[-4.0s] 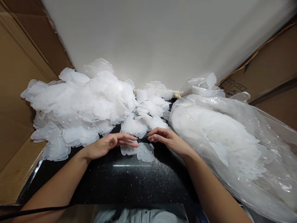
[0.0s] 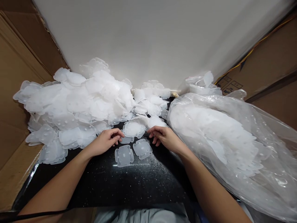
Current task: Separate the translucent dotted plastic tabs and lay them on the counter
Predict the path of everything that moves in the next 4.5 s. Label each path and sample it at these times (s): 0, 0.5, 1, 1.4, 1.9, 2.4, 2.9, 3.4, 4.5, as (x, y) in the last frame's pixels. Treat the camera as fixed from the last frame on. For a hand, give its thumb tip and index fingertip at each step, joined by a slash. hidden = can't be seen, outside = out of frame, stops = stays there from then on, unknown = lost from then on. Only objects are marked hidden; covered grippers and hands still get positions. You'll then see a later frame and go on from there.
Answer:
translucent dotted plastic tab: (124, 155) (124, 155) (124, 155) (124, 155) (125, 177) (125, 175) hidden hidden hidden
translucent dotted plastic tab: (142, 149) (142, 149) (145, 157) (130, 157) (132, 179) stops
translucent dotted plastic tab: hidden hidden hidden hidden hidden hidden (126, 145) (127, 147) (125, 158)
translucent dotted plastic tab: hidden hidden hidden hidden hidden (141, 144) (142, 146) (146, 148) (145, 149)
left hand: (122, 137)/(123, 138) (124, 139)/(125, 141) (123, 139)/(125, 142) (128, 145)/(127, 144) (133, 162)/(134, 161) (127, 133)/(128, 126) (122, 137)/(125, 141) (125, 131)/(129, 135) (126, 159)/(133, 156)
right hand: (153, 132)/(147, 134) (142, 150)/(141, 141) (142, 150)/(146, 150) (136, 142)/(135, 142) (137, 135)/(133, 133) (145, 139)/(144, 133) (145, 139)/(145, 136) (147, 139)/(145, 141) (146, 143)/(147, 146)

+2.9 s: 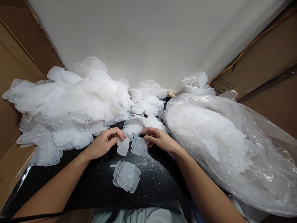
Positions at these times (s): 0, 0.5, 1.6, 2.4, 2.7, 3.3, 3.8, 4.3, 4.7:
translucent dotted plastic tab: (123, 146) (124, 147) (122, 159) (122, 154) (117, 182) stops
translucent dotted plastic tab: (140, 146) (143, 148) (142, 149) (144, 149) (138, 178) stops
translucent dotted plastic tab: hidden hidden (124, 137) (124, 137) (124, 137) (124, 139) (122, 152) (122, 151) (122, 144)
left hand: (120, 137)/(123, 141) (123, 131)/(126, 135) (123, 159)/(131, 156) (120, 150)/(120, 149) (124, 167)/(122, 163) (123, 136)/(119, 136) (113, 149)/(121, 153) (124, 143)/(121, 143) (122, 130)/(125, 133)
right hand: (142, 138)/(142, 136) (144, 139)/(142, 140) (144, 142)/(144, 146) (143, 144)/(145, 144) (137, 170)/(138, 163) (137, 131)/(133, 130) (148, 138)/(146, 140) (146, 140)/(147, 139) (147, 133)/(144, 136)

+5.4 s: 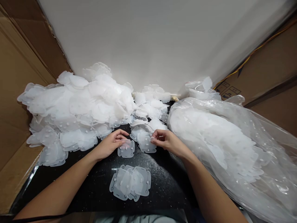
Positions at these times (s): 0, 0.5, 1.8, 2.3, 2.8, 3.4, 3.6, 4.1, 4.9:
translucent dotted plastic tab: (126, 149) (125, 151) (126, 149) (126, 150) (125, 150) (124, 182) (123, 180) hidden hidden
translucent dotted plastic tab: (148, 144) (147, 149) (145, 152) (145, 153) (145, 154) (141, 177) (141, 177) hidden hidden
translucent dotted plastic tab: hidden hidden hidden hidden hidden (144, 141) (145, 140) (145, 140) (146, 147)
left hand: (129, 138)/(128, 136) (128, 144)/(132, 143) (124, 129)/(131, 139) (123, 129)/(131, 139) (123, 129)/(131, 139) (119, 179)/(135, 182) (129, 154)/(137, 152) (133, 140)/(138, 140) (128, 130)/(132, 137)
right hand: (149, 141)/(154, 142) (151, 141)/(151, 143) (146, 134)/(145, 140) (145, 139)/(145, 141) (144, 144)/(144, 142) (147, 144)/(145, 141) (147, 143)/(142, 134) (144, 149)/(142, 139) (149, 129)/(143, 136)

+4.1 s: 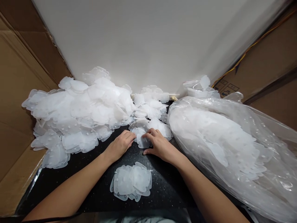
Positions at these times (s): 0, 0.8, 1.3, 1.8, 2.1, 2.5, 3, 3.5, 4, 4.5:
translucent dotted plastic tab: hidden (129, 147) (129, 149) (128, 148) (126, 149) (126, 155) stops
translucent dotted plastic tab: (145, 140) (146, 148) (146, 148) (146, 143) (144, 155) (144, 155) (144, 155) (144, 155) (145, 156) (144, 151)
left hand: (133, 141)/(138, 141) (127, 131)/(132, 138) (127, 132)/(133, 139) (127, 133)/(133, 137) (119, 131)/(133, 139) (124, 130)/(129, 137) (128, 142)/(132, 142) (128, 141)/(131, 142) (128, 144)/(131, 143) (128, 144)/(130, 142)
right hand: (144, 149)/(142, 140) (148, 130)/(143, 137) (145, 137)/(143, 138) (148, 135)/(145, 135) (150, 139)/(145, 141) (151, 133)/(150, 135) (149, 137)/(147, 140) (148, 141)/(146, 140) (144, 149)/(144, 144) (145, 143)/(145, 140)

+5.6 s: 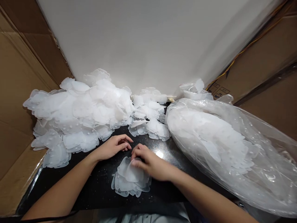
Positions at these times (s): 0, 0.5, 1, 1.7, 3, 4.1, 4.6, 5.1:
stack of translucent plastic tabs: (131, 178) (125, 173) hidden hidden hidden hidden hidden hidden
translucent dotted plastic tab: hidden hidden hidden hidden (140, 145) (147, 146) (147, 146) (146, 144)
left hand: (130, 144)/(133, 144) (132, 141)/(132, 141) (131, 141)/(133, 142) (130, 142)/(130, 140) (127, 143)/(127, 140) (124, 129)/(131, 134) (126, 132)/(131, 132) (131, 145)/(133, 141)
right hand: (130, 166)/(132, 162) (125, 186)/(122, 172) (201, 107)/(202, 105) (164, 114)/(164, 109) (143, 145)/(141, 138) (149, 134)/(147, 136) (151, 140)/(146, 137) (147, 144)/(146, 145)

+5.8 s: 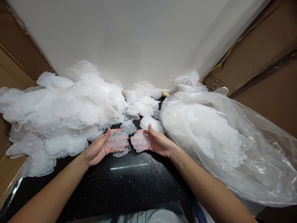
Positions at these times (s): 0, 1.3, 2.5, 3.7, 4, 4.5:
translucent dotted plastic tab: (118, 141) (118, 145) (118, 145) (118, 148) stops
translucent dotted plastic tab: (140, 142) (140, 146) (137, 146) (136, 139) (137, 150) (137, 149)
left hand: (113, 128)/(122, 131) (105, 126)/(122, 133) (118, 136)/(120, 140) (115, 132)/(119, 139) stops
right hand: (147, 123)/(136, 133) (140, 136)/(138, 137) (140, 141)/(139, 141) (140, 139)/(139, 140) (139, 149)/(139, 150) (141, 140)/(141, 141)

